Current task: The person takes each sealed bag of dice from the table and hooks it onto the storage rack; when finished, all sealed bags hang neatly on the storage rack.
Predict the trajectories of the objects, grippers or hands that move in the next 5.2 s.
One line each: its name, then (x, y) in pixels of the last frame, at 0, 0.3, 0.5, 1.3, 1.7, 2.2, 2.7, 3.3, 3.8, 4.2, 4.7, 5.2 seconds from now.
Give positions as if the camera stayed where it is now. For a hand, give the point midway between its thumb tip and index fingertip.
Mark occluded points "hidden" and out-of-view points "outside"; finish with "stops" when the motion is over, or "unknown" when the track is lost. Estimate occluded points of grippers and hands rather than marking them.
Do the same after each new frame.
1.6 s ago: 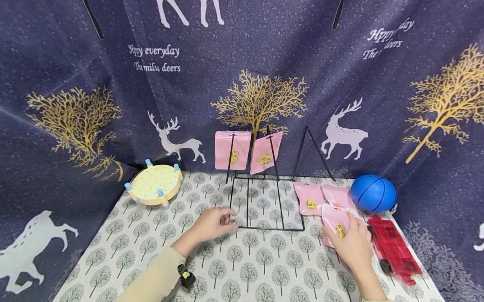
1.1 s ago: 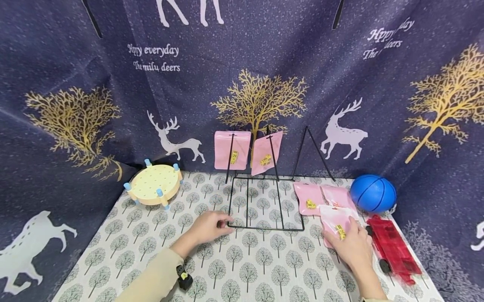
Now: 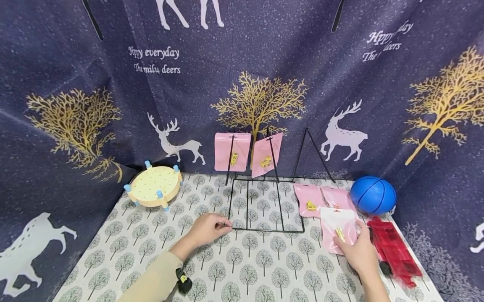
pink sealed bag with yellow dice: (339, 230) (338, 230) (337, 231) (336, 225) (330, 221) (319, 217) (310, 213) (295, 211) (287, 207) (283, 203) (280, 198) (275, 189)
right hand: (348, 230) (348, 231) (346, 233) (343, 229) (336, 224) (327, 219) (318, 219) (303, 217) (294, 213) (290, 212) (286, 207) (281, 195)

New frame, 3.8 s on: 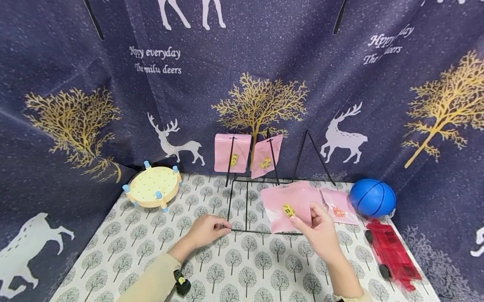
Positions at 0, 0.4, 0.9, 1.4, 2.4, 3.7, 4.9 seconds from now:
pink sealed bag with yellow dice: (287, 209) (283, 205) (280, 200) (275, 191) (270, 162) (267, 158) (267, 158)
right hand: (294, 215) (290, 214) (286, 208) (281, 196) (274, 170) (280, 179) (310, 201)

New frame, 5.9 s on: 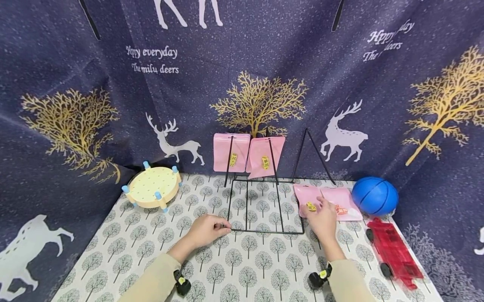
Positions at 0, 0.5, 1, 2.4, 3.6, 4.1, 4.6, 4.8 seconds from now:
pink sealed bag with yellow dice: (309, 200) (309, 200) (308, 200) (307, 202) (304, 201) (307, 200) (314, 198) (320, 199)
right hand: (311, 202) (308, 204) (307, 204) (308, 207) (309, 210) (314, 209) (321, 209) (326, 210)

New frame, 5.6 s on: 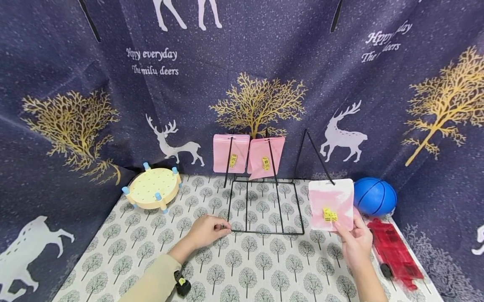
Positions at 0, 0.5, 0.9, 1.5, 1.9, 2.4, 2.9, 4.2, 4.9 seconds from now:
pink sealed bag with yellow dice: (331, 205) (337, 210) (335, 206) (331, 203) (327, 200) (322, 191) (318, 180) (309, 161) (310, 161)
right hand: (340, 216) (343, 221) (342, 219) (339, 214) (334, 212) (328, 203) (322, 193) (313, 172) (314, 171)

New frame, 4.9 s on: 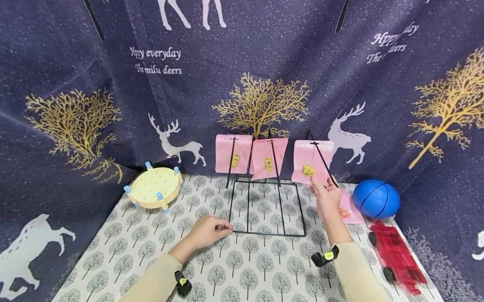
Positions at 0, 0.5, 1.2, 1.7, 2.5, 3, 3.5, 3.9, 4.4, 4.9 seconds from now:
pink sealed bag with orange dice: (349, 208) (349, 208) (349, 208) (341, 205) (336, 207) (333, 208) stops
right hand: (317, 172) (317, 183) (333, 206) (337, 211) (330, 214) (335, 209) (336, 206) (335, 208) (337, 209) (340, 210)

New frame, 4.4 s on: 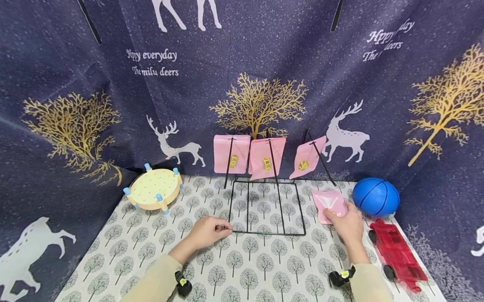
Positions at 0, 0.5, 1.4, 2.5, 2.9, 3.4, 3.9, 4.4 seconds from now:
pink sealed bag with orange dice: (330, 207) (331, 208) (330, 209) (334, 201) (336, 201) (340, 206) (345, 210) (341, 210)
right hand: (337, 207) (339, 209) (339, 211) (340, 207) (342, 209) (348, 215) (356, 221) (352, 220)

